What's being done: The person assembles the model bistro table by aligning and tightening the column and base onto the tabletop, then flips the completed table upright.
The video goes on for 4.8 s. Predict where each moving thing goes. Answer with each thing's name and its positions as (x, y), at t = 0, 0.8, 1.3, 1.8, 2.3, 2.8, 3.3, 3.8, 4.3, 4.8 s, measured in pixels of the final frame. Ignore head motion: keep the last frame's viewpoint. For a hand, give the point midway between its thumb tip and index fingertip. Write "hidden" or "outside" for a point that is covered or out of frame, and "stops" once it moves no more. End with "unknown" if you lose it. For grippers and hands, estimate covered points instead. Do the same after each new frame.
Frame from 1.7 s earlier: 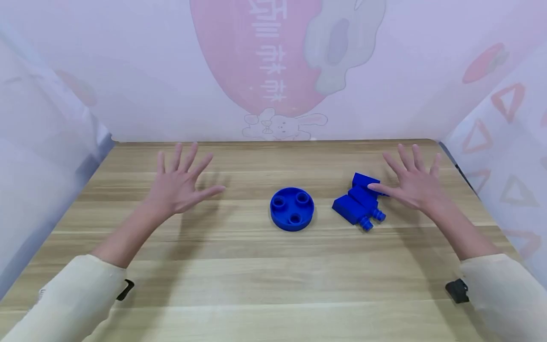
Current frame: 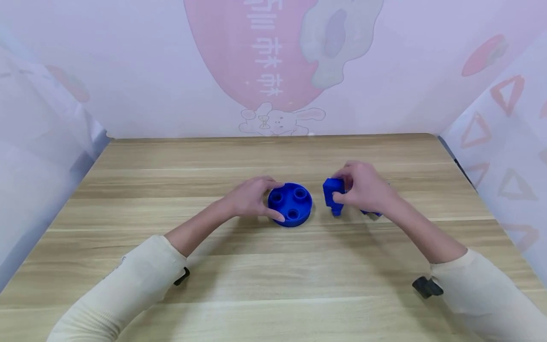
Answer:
blue table leg with threaded end: (334, 195) (299, 196) (294, 208) (293, 209) (290, 209) (290, 209) (294, 201) (295, 201) (299, 202) (300, 206)
right hand: (323, 189) (289, 194) (282, 207) (284, 203) (283, 207) (277, 206) (282, 201) (282, 195) (289, 202) (288, 205)

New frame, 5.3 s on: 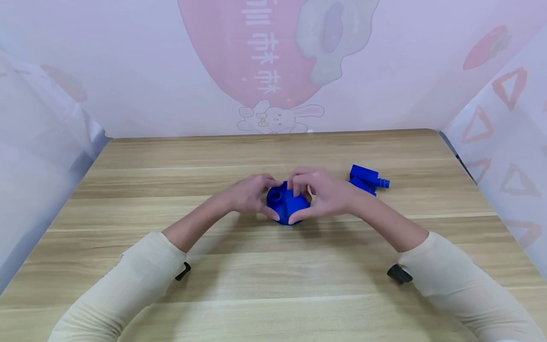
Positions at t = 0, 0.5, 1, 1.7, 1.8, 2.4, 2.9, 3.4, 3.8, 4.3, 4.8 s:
blue table leg with threaded end: (296, 207) (293, 209) (289, 201) (286, 199) (288, 198) (293, 197) (296, 200) (298, 202) (297, 205) stops
right hand: (285, 210) (280, 206) (279, 200) (274, 195) (277, 195) (280, 196) (284, 197) (284, 201) (286, 206) stops

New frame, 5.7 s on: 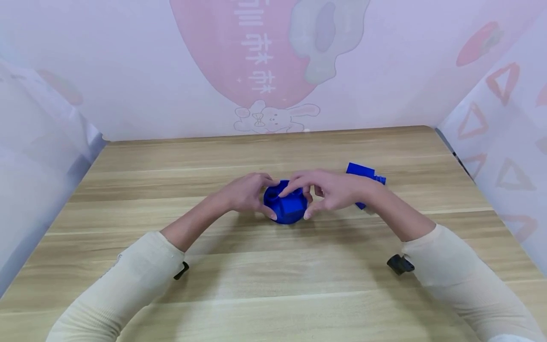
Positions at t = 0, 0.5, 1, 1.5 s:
left hand: (268, 199) (269, 198) (283, 210) (283, 208)
right hand: (282, 206) (314, 181) (333, 184) (334, 184)

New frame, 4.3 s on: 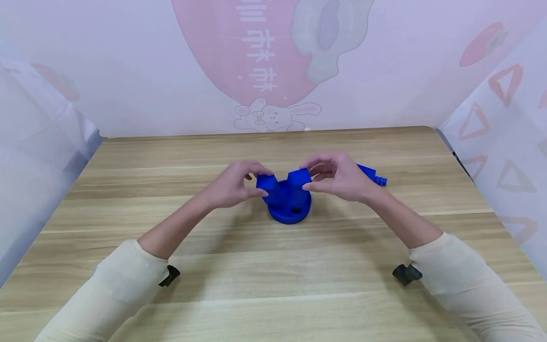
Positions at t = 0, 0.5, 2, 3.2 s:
blue table leg with threaded end: (298, 186) (296, 194) (296, 207) (295, 211)
right hand: (293, 178) (289, 187) (285, 207) (280, 212)

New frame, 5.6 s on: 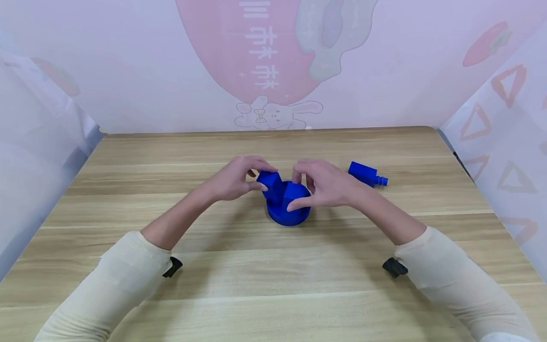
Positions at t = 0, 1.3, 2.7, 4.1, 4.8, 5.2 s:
blue table leg with threaded end: (295, 198) (299, 201) (294, 208) stops
right hand: (282, 197) (290, 202) (279, 210) (282, 212) stops

